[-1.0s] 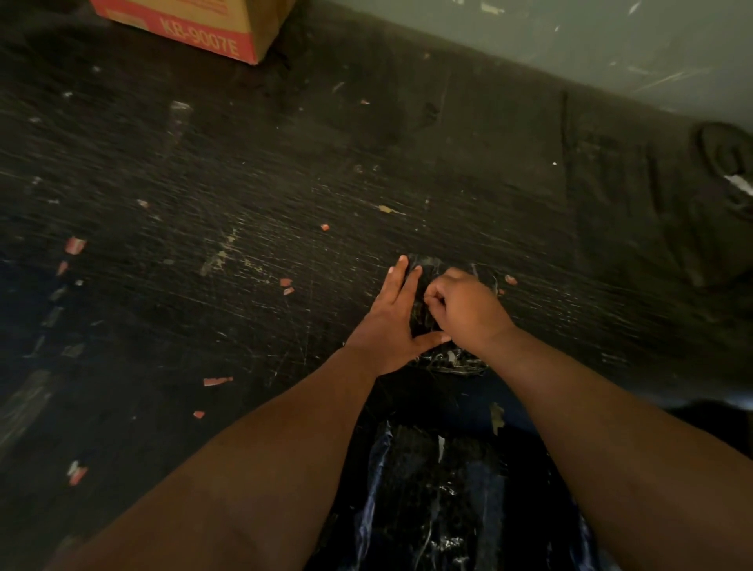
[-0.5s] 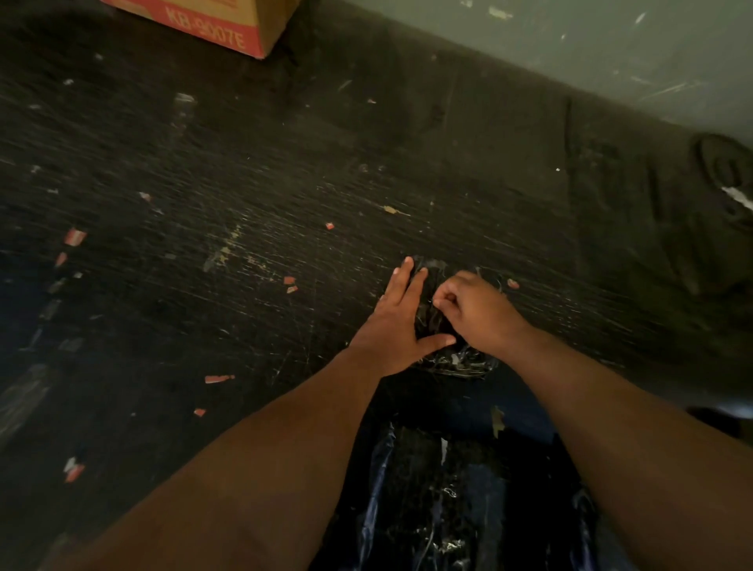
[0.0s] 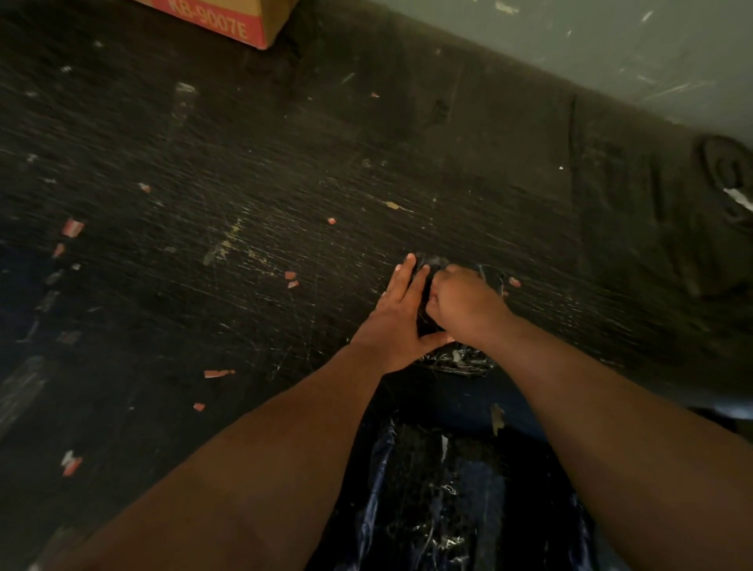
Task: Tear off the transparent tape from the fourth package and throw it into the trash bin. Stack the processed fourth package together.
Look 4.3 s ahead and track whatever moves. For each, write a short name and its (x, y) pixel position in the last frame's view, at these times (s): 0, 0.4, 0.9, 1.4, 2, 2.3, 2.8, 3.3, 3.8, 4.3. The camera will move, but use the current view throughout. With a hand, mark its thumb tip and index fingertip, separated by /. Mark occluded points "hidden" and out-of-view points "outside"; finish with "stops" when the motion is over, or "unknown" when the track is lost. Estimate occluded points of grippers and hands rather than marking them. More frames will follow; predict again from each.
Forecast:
piece of transparent tape: (431, 303) (436, 298) (435, 293) (432, 298) (609, 332) outside outside outside hidden hidden
left hand: (450, 336)/(421, 266) (451, 335)/(422, 265) (451, 335)/(423, 266) (450, 336)/(422, 266) (460, 327)/(428, 259) (702, 410)/(669, 329) outside outside outside (505, 389)/(466, 329)
right hand: (430, 292)/(433, 293) (439, 293)/(435, 295) (438, 287)/(435, 289) (433, 296)/(434, 302) (609, 328)/(615, 353) outside outside outside outside (684, 437)/(670, 383)

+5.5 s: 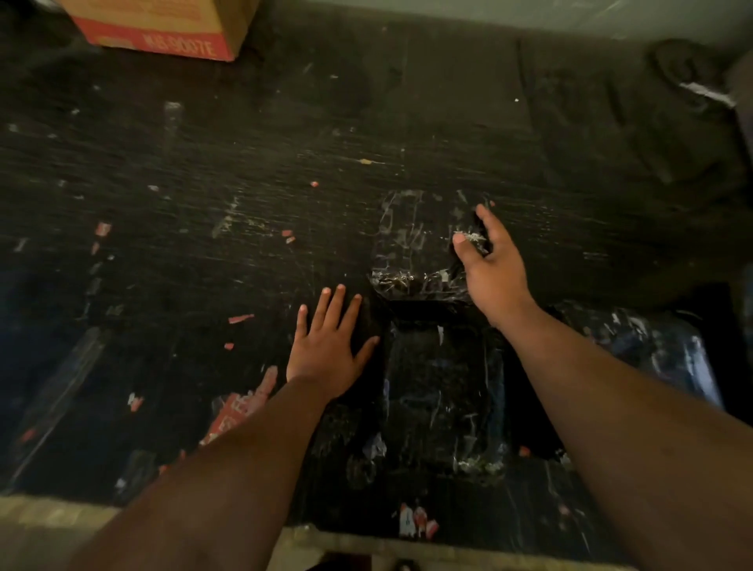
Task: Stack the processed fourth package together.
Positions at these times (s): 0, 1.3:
black plastic-wrapped package: (427, 244) (452, 398)
left hand: (373, 334)/(354, 293) (366, 419)/(345, 363)
right hand: (459, 233)/(480, 207) (496, 401)/(507, 362)

